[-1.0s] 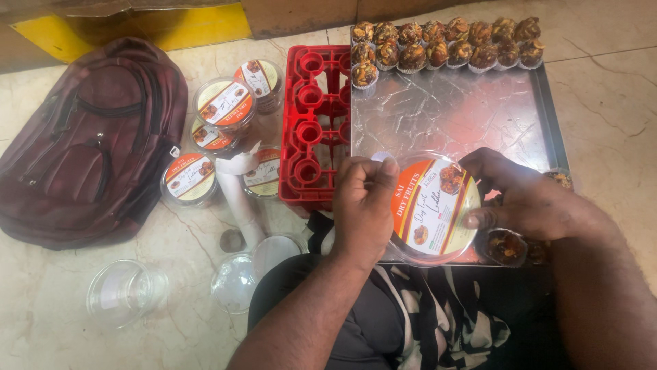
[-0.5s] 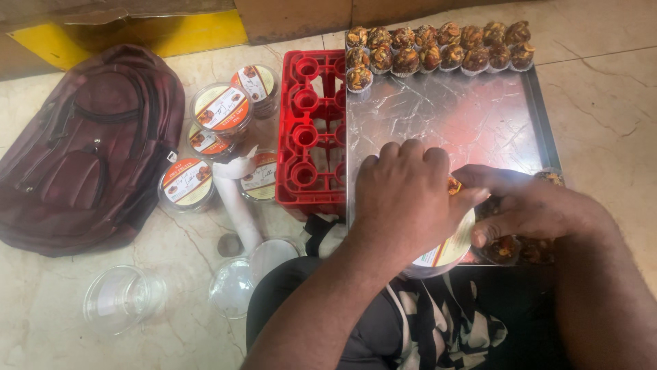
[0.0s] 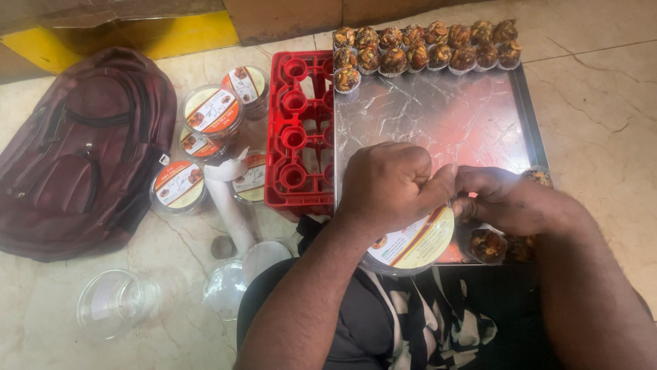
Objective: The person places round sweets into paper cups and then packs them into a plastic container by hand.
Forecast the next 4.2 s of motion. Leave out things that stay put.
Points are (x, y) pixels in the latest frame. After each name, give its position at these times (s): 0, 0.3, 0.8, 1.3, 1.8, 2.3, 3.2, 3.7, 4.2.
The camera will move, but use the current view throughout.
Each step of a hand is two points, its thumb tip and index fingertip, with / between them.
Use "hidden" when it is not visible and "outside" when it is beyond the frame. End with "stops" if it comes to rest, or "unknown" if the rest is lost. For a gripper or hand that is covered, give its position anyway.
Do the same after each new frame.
clear plastic sweets container with labelled lid: (409, 223) (412, 209) (422, 210) (425, 209) (429, 194) (423, 186) (419, 162) (422, 152) (413, 148)
left hand: (454, 170)/(411, 186) (459, 231)/(448, 167) (436, 239)/(419, 144) (445, 228)/(445, 187) (414, 169)/(402, 158) (404, 184)/(401, 173) (403, 194)/(366, 163) (407, 189)/(399, 163) (420, 187)/(412, 171)
right hand: (453, 211)/(438, 201) (450, 209)/(436, 198) (453, 199)/(444, 185) (448, 211)/(435, 193) (460, 178)/(458, 149) (450, 196)/(456, 160) (449, 183)/(474, 182) (462, 167)/(484, 169) (445, 179)/(454, 174)

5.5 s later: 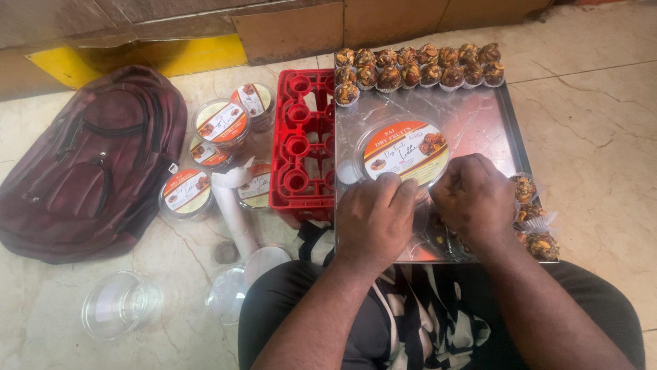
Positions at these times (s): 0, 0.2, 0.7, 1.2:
right hand: (446, 173)/(452, 174) (452, 170)/(458, 172) (452, 180)/(463, 160) (459, 174)/(465, 174)

